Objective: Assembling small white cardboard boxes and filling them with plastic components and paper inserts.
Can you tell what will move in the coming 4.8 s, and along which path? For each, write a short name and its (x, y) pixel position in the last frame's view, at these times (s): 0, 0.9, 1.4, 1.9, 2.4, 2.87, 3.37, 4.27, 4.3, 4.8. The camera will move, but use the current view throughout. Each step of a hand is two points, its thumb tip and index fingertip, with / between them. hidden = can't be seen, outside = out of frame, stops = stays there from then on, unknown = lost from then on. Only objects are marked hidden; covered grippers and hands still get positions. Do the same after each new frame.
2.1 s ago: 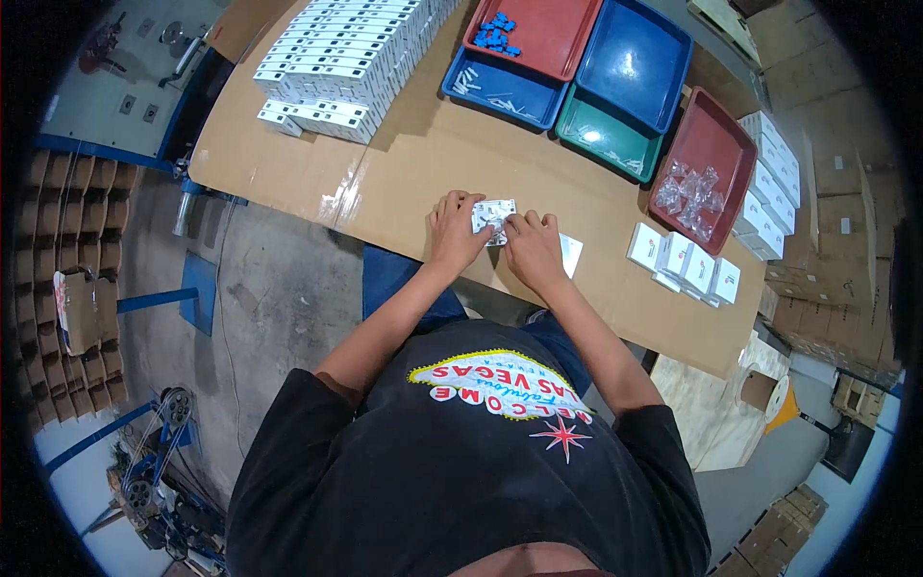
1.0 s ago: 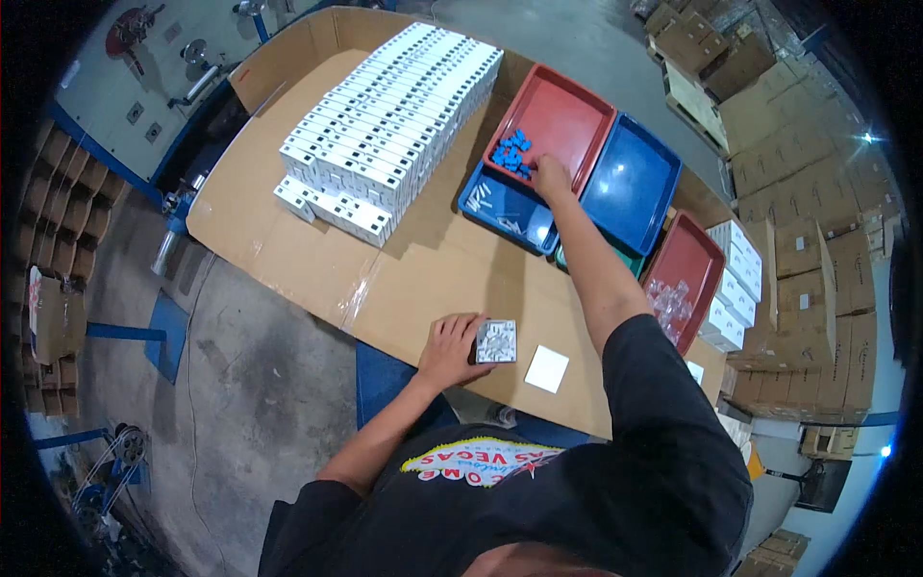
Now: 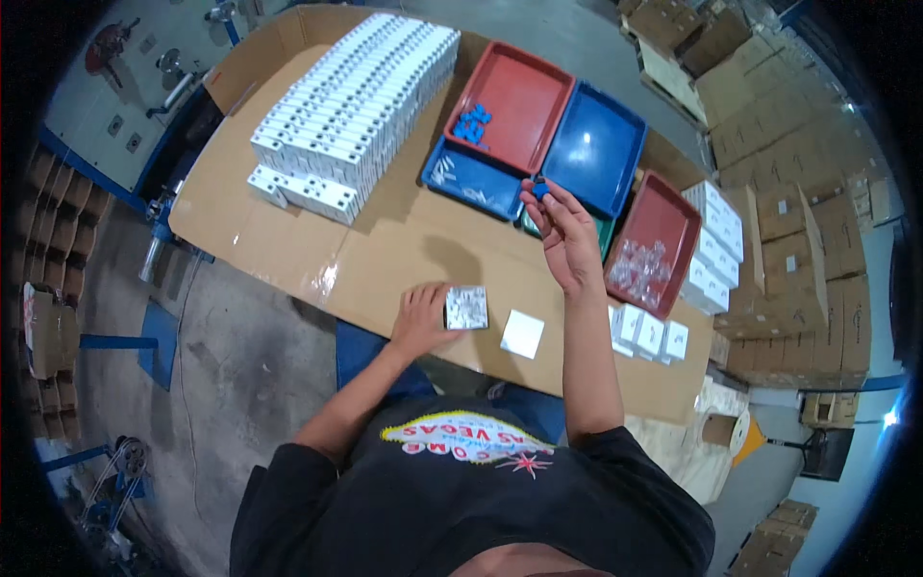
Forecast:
white square socket base: (466, 307) (465, 308) (459, 310) (459, 309) (460, 304) (462, 297) (448, 322) (476, 325) (476, 323) (477, 331)
white square cover with logo: (522, 333) (522, 333) (522, 333) (522, 333) (522, 333) (519, 330) (519, 330) (568, 324) (568, 322) (518, 339)
small blue plastic connector: (539, 189) (468, 288) (457, 293) (457, 292) (456, 288) (446, 284) (428, 303) (459, 302) (460, 301) (478, 308)
left hand: (462, 330)/(451, 284) (462, 330)/(448, 274) (464, 330)/(450, 273) (463, 331)/(450, 275) (462, 327)/(450, 276) (465, 322)/(444, 273) (433, 310)/(443, 306) (451, 291)/(490, 290) (452, 291)/(491, 291) (463, 296)/(503, 302)
right hand: (549, 198)/(538, 180) (472, 291)/(475, 279) (460, 300)/(458, 285) (461, 300)/(457, 286) (464, 305)/(463, 285) (519, 334)/(542, 323) (531, 327)/(533, 315) (604, 315)/(572, 287) (605, 313)/(570, 285) (492, 362)/(517, 299)

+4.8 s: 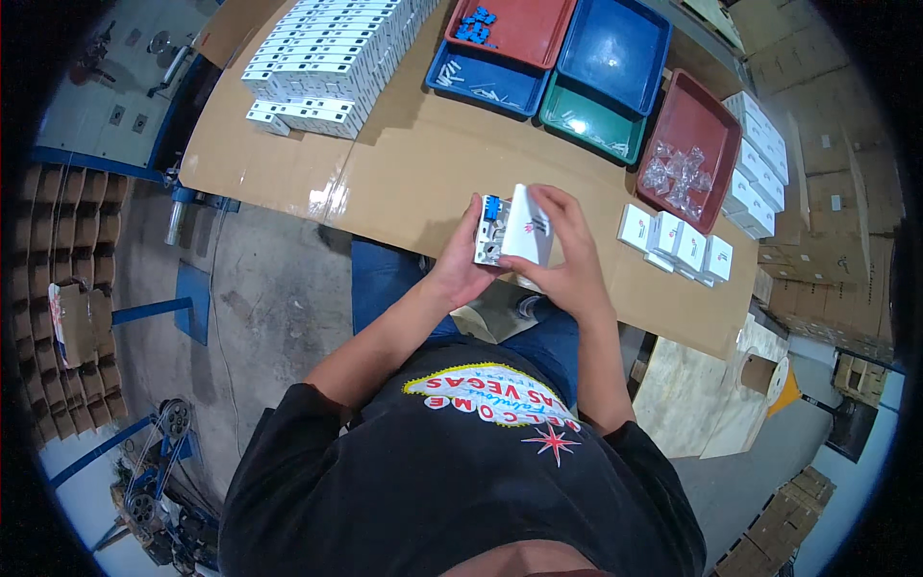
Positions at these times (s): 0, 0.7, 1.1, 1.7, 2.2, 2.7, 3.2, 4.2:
white square socket base: (492, 234) (502, 234) (502, 231) (502, 228) (504, 228) (516, 217) (518, 238) (484, 247)
white square cover with logo: (526, 228) (512, 235) (511, 231) (511, 228) (510, 228) (514, 237) (516, 254) (492, 258)
left hand: (473, 194)/(521, 201) (479, 196)/(520, 206) (478, 189)/(520, 200) (481, 187)/(523, 201) (487, 197)/(518, 201) (495, 236)/(503, 216) (495, 262)/(504, 234) (488, 271)/(485, 238)
right hand: (507, 265)/(531, 191) (492, 273)/(503, 208) unknown

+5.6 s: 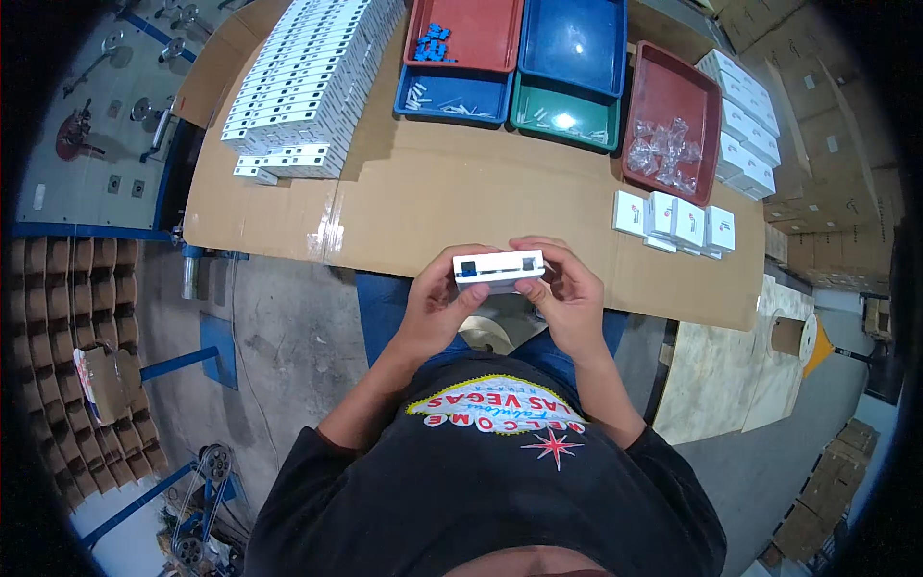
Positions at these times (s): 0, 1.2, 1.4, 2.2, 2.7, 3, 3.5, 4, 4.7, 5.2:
white square socket base: (498, 264) (503, 262) (481, 240) (374, 188) (273, 138) (274, 139) (274, 133) (279, 141) hidden hidden
white square cover with logo: (498, 277) (504, 276) (484, 256) (373, 198) (274, 145) (274, 145) (274, 140) (280, 147) hidden hidden
left hand: (490, 288)/(489, 251) (488, 284)/(494, 255) (478, 265)/(480, 236) (381, 275)/(386, 276) (387, 273)/(385, 275) (390, 273)/(387, 275) (391, 273)/(390, 275) (390, 274)/(388, 277) (376, 273)/(381, 276) (390, 268)/(393, 269)
right hand: (514, 285)/(520, 246) (510, 280)/(519, 250) (498, 270)/(527, 225) (382, 197)/(386, 180) (289, 146)/(285, 127) (288, 145)/(286, 129) (289, 141)/(285, 123) (293, 145)/(290, 129) (620, 259)/(628, 251) (623, 221)/(618, 193)

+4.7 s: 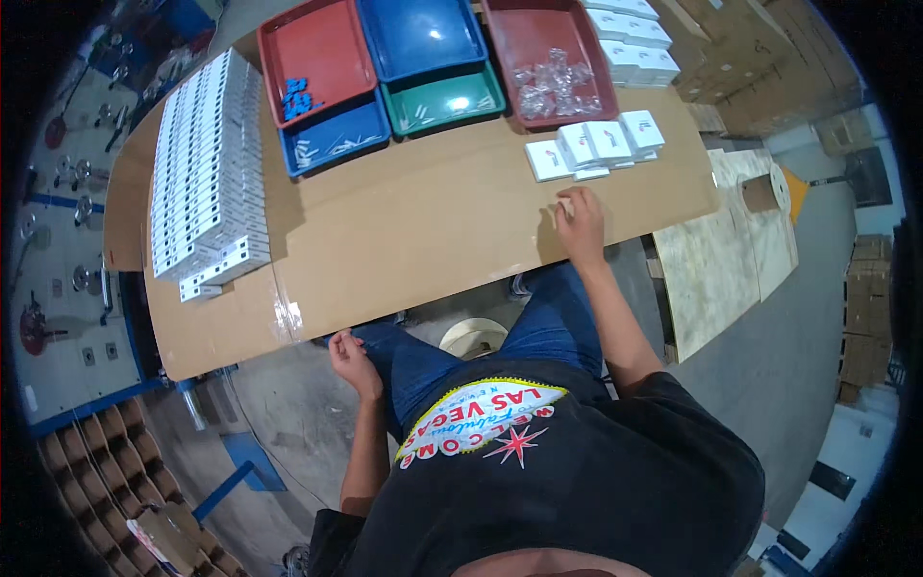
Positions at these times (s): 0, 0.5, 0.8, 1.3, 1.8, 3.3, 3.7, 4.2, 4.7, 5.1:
white square socket box with lid: (547, 160) (545, 161) (528, 175) (485, 253) (457, 266) (464, 242) (452, 269) (452, 273) (447, 280) (445, 285)
left hand: (344, 331)/(350, 331) (353, 320)/(357, 320) (395, 304)/(397, 300) (506, 289)/(456, 220) (414, 246)/(456, 234) (400, 259)/(497, 268) (432, 253)/(472, 241) (449, 268)/(469, 246) (442, 275)/(468, 256) (446, 280)/(460, 251)
right hand: (558, 207)/(561, 196) (545, 171)/(527, 147) (529, 191)/(518, 160) (490, 249)/(478, 229) (484, 314)/(454, 238) (466, 263)/(440, 228) (453, 304)/(430, 246) (470, 312)/(438, 259) (472, 314)/(438, 265) (484, 325)/(430, 259)

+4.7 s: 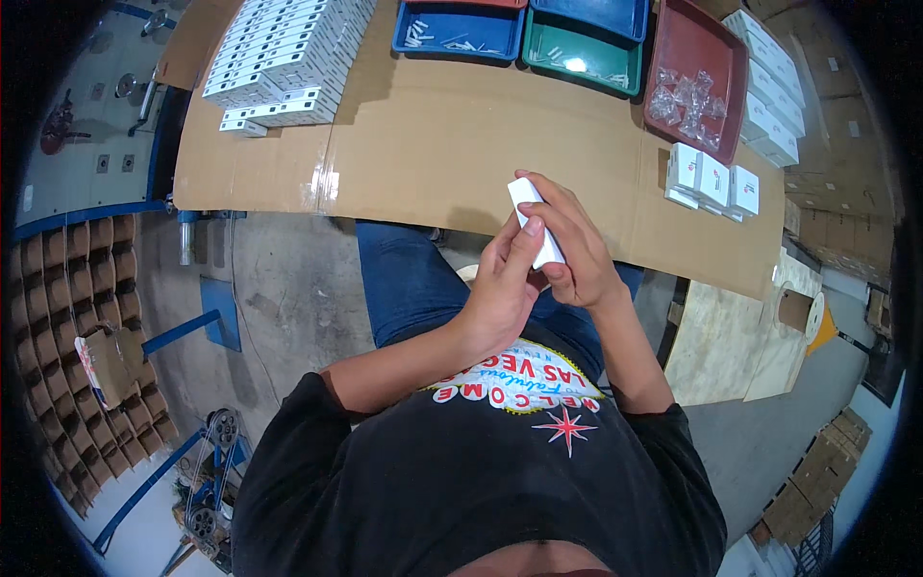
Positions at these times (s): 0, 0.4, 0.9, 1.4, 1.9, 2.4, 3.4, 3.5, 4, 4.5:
white square socket box with lid: (535, 224) (534, 227) (517, 209) (514, 227) (517, 213) (516, 217) (491, 227) (505, 212) (508, 211) (487, 212)
left hand: (525, 216)/(554, 211) (525, 222)/(546, 201) (539, 268)/(503, 176) (542, 290)/(497, 194) (479, 190)/(531, 191) (457, 182)/(530, 188) (465, 193)/(511, 197) (451, 177)/(526, 188) (454, 179)/(532, 201) (451, 189)/(528, 196)
right hand: (540, 271)/(525, 203) (553, 288)/(524, 193) (514, 250)/(516, 176) (532, 274)/(511, 188) (512, 274)/(517, 183) (504, 277)/(514, 182) (521, 257)/(501, 201) (524, 245)/(517, 192) (531, 248)/(517, 199) (510, 265)/(508, 193)

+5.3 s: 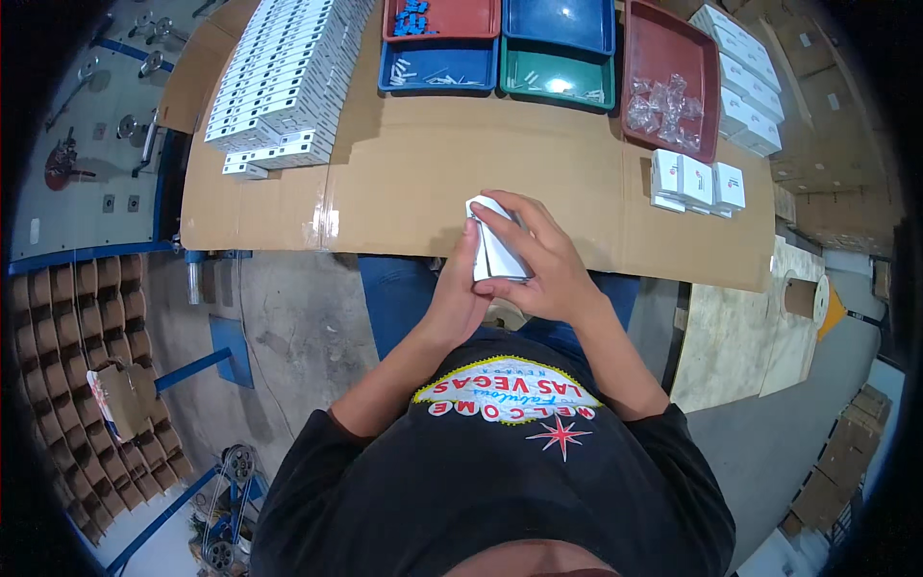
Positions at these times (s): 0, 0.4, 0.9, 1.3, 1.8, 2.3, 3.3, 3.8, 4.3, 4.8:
white square socket box with lid: (498, 239) (498, 248) (501, 241) (507, 251) (512, 256) (504, 247) (504, 297) (506, 297) (493, 245) (504, 253)
left hand: (463, 219)/(507, 216) (470, 233)/(504, 227) (458, 219)/(508, 222) (471, 221)/(523, 226) (480, 228)/(525, 228) (517, 288)/(485, 200) (533, 315)/(497, 253) (528, 315)/(498, 256) (441, 208)/(497, 202) (474, 226)/(518, 225)
right hand: (476, 297)/(478, 211) (500, 297)/(483, 217) (488, 288)/(491, 192) (496, 304)/(499, 206) (525, 305)/(499, 219) (520, 264)/(504, 199) (519, 261)/(476, 239) (519, 256)/(472, 244) (492, 302)/(498, 205) (497, 292)/(490, 225)

